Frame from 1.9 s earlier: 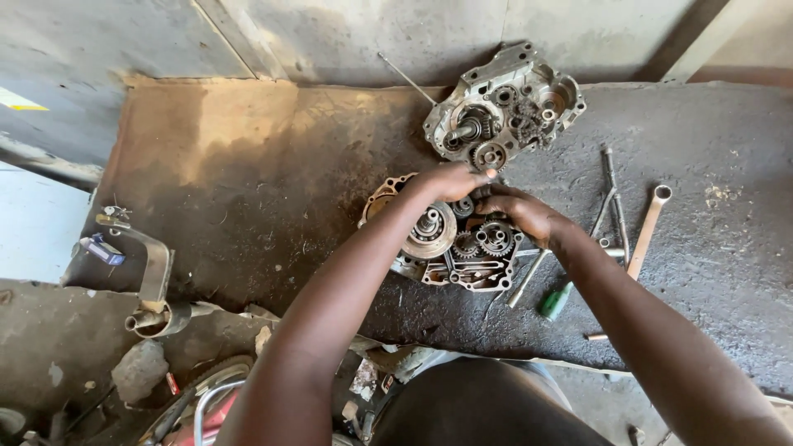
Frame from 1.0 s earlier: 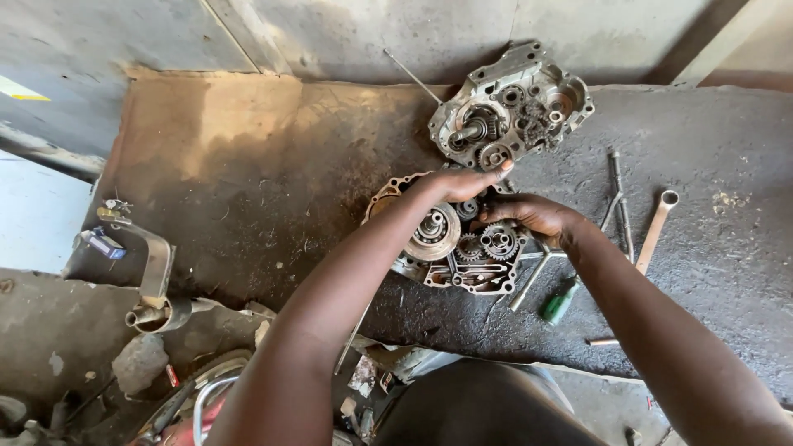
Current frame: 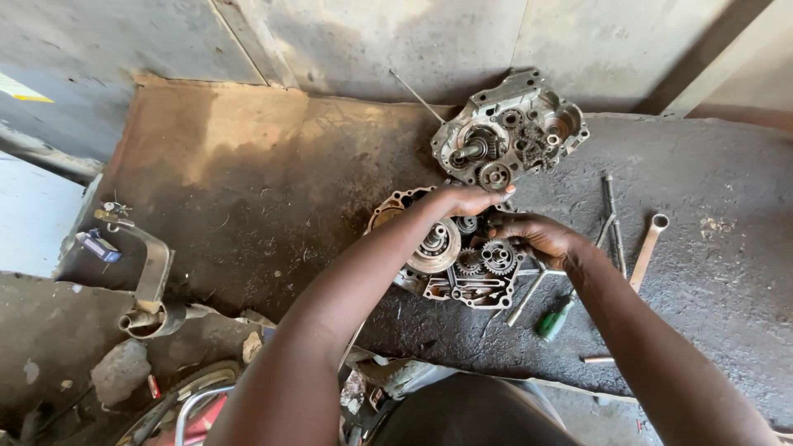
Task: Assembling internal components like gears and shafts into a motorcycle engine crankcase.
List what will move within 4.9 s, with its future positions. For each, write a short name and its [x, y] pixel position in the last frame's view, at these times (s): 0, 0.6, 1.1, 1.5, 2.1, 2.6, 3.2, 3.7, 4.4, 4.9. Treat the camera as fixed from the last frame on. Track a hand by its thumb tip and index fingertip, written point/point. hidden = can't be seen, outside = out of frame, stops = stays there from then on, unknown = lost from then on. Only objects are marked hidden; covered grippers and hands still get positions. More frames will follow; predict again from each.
left hand: [519, 188]/[492, 205] [525, 191]/[492, 212] [521, 194]/[484, 207] [525, 189]/[486, 206] [519, 198]/[486, 210] [523, 195]/[489, 214] [513, 211]/[498, 211] [494, 231]/[487, 215] [488, 240]/[487, 231] [482, 226]/[495, 227]
right hand: [491, 236]/[482, 221] [485, 228]/[485, 219] [490, 227]/[491, 214] [490, 231]/[494, 216] [488, 220]/[492, 219] [488, 221]/[487, 220] [490, 216]/[493, 217] [498, 210]/[499, 212] [501, 217]/[495, 221] [509, 225]/[495, 217]

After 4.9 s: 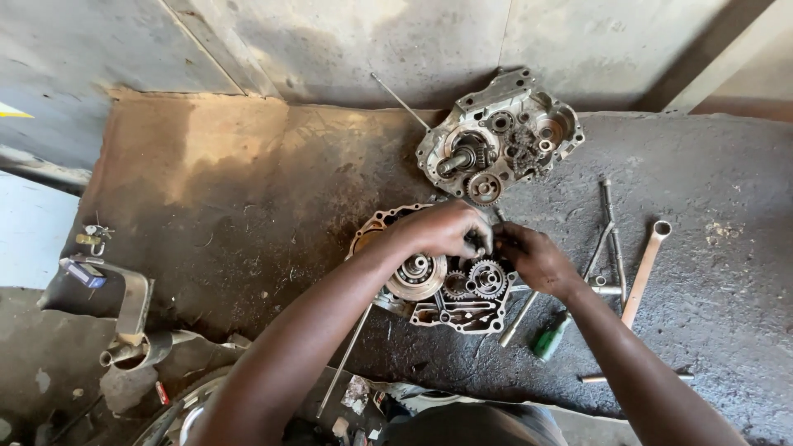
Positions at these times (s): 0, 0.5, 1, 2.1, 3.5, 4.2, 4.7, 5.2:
steel gear shift fork: [475, 239] [477, 245] [472, 243] [452, 234] [427, 227] [425, 220] [432, 219] [449, 220]
left hand: [469, 252]/[483, 254] [476, 258]/[480, 253] [472, 232]/[489, 219] [458, 231]/[454, 221] [425, 214]/[422, 196] [418, 209]/[417, 193] [428, 205]/[427, 187] [448, 202]/[448, 184]
right hand: [498, 252]/[483, 242] [489, 245]/[477, 237] [494, 241]/[483, 230] [465, 254]/[480, 257] [477, 227]/[478, 234] [463, 247]/[464, 238] [500, 218]/[496, 202] [464, 252]/[467, 247]

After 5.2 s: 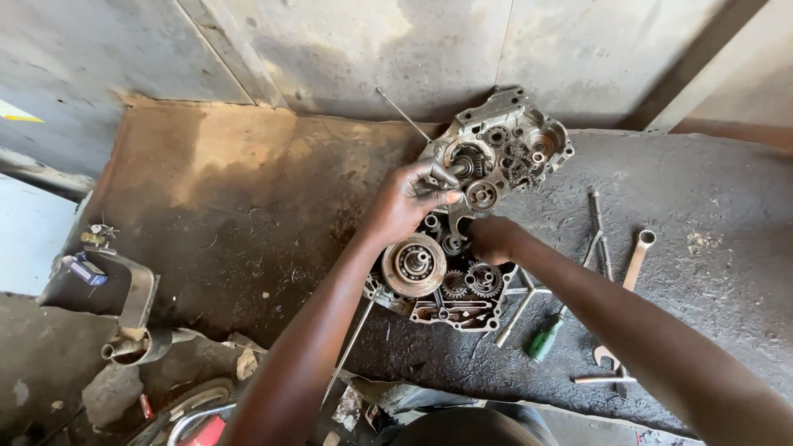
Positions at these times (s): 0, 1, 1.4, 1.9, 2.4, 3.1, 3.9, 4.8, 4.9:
steel gear shift fork: [460, 213] [448, 223] [444, 226] [442, 223] [456, 227] [439, 214] [470, 223] [478, 215] [477, 212]
left hand: [459, 196]/[459, 180] [446, 209]/[445, 193] [440, 212]/[439, 197] [439, 208]/[437, 194] [455, 212]/[451, 198] [434, 196]/[431, 183] [478, 152]/[482, 177] [488, 191]/[488, 194] [485, 190]/[486, 191]
right hand: [468, 254]/[470, 250] [455, 252]/[465, 246] [455, 255]/[467, 253] [477, 246]/[482, 243] [466, 255]/[471, 257] [491, 241]/[495, 228] [483, 224]/[477, 221] [475, 226]/[472, 226] [477, 227]/[472, 228]

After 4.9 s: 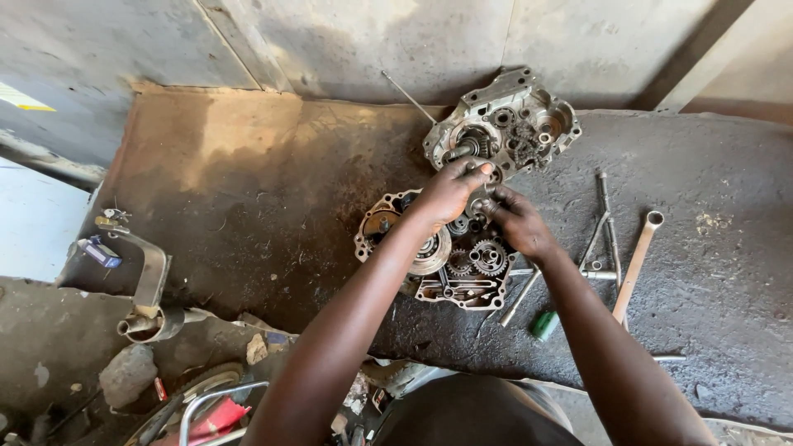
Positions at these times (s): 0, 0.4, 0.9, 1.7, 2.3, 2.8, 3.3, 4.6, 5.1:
steel gear shift fork: [481, 188] [473, 191] [473, 182] [480, 156] [486, 132] [482, 158] [489, 172] hidden hidden
steel gear shift fork: hidden hidden hidden hidden [494, 201] [499, 203] hidden [507, 223] [484, 244]
left hand: [489, 166]/[490, 168] [480, 142]/[496, 174] [476, 155]/[483, 146] [459, 140]/[466, 126] [486, 117]/[493, 111] [477, 140]/[488, 132] [490, 161]/[496, 150] [450, 198]/[459, 183] [463, 269]/[476, 251]
right hand: [481, 204]/[476, 204] [484, 215]/[484, 213] [482, 199]/[487, 204] [486, 195]/[487, 191] [497, 167]/[489, 182] [496, 175]/[487, 171] [493, 190]/[481, 190] [497, 203]/[500, 211] [470, 229]/[474, 232]

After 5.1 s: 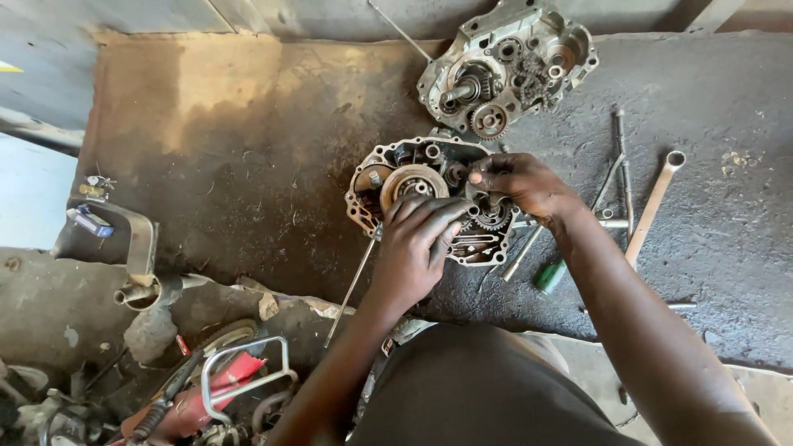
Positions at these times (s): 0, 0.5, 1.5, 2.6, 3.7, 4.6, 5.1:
steel gear shift fork: [481, 196] [479, 187] [471, 151] [482, 127] [485, 173] hidden hidden
short steel shift fork shaft: hidden hidden [472, 144] [498, 82] [482, 151] [470, 160] [474, 166]
left hand: [456, 224]/[470, 204] [472, 230]/[467, 196] [459, 160]/[466, 136] [459, 102]/[457, 99] [428, 142]/[444, 141] stops
right hand: [465, 179]/[470, 182] [475, 179]/[475, 167] [459, 158]/[469, 167] [466, 116]/[470, 103] [480, 173]/[479, 177] [472, 175]/[469, 175] [475, 184]/[473, 185]

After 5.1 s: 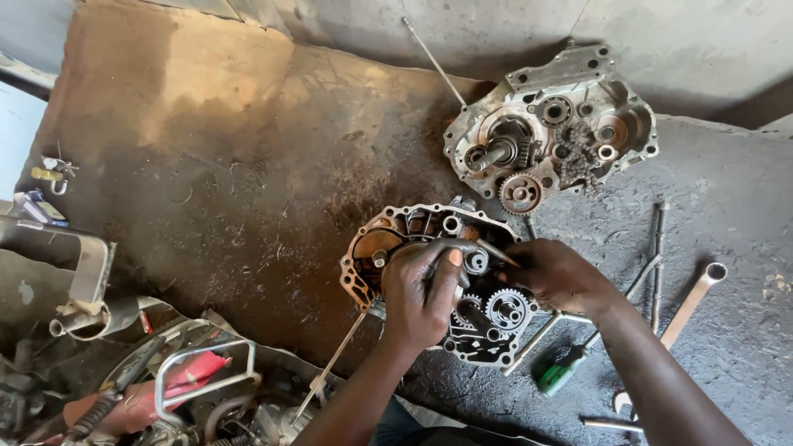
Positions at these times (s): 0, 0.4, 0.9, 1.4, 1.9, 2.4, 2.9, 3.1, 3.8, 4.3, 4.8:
steel gear shift fork: hidden hidden hidden hidden hidden [515, 248] [506, 259] [503, 260] [503, 271] hidden hidden
short steel shift fork shaft: [497, 253] [493, 250] [493, 251] [495, 251] [492, 249] [538, 219] [522, 234] [512, 234] [510, 248] [499, 254] [505, 253]
right hand: [497, 278]/[492, 272] [484, 274]/[485, 258] [487, 275]/[485, 263] [495, 275]/[493, 264] [490, 274]/[486, 259] [535, 248]/[530, 239] [527, 261]/[514, 246] [517, 259]/[507, 253] [511, 277]/[502, 262] [494, 278]/[497, 269] [508, 277]/[506, 267]

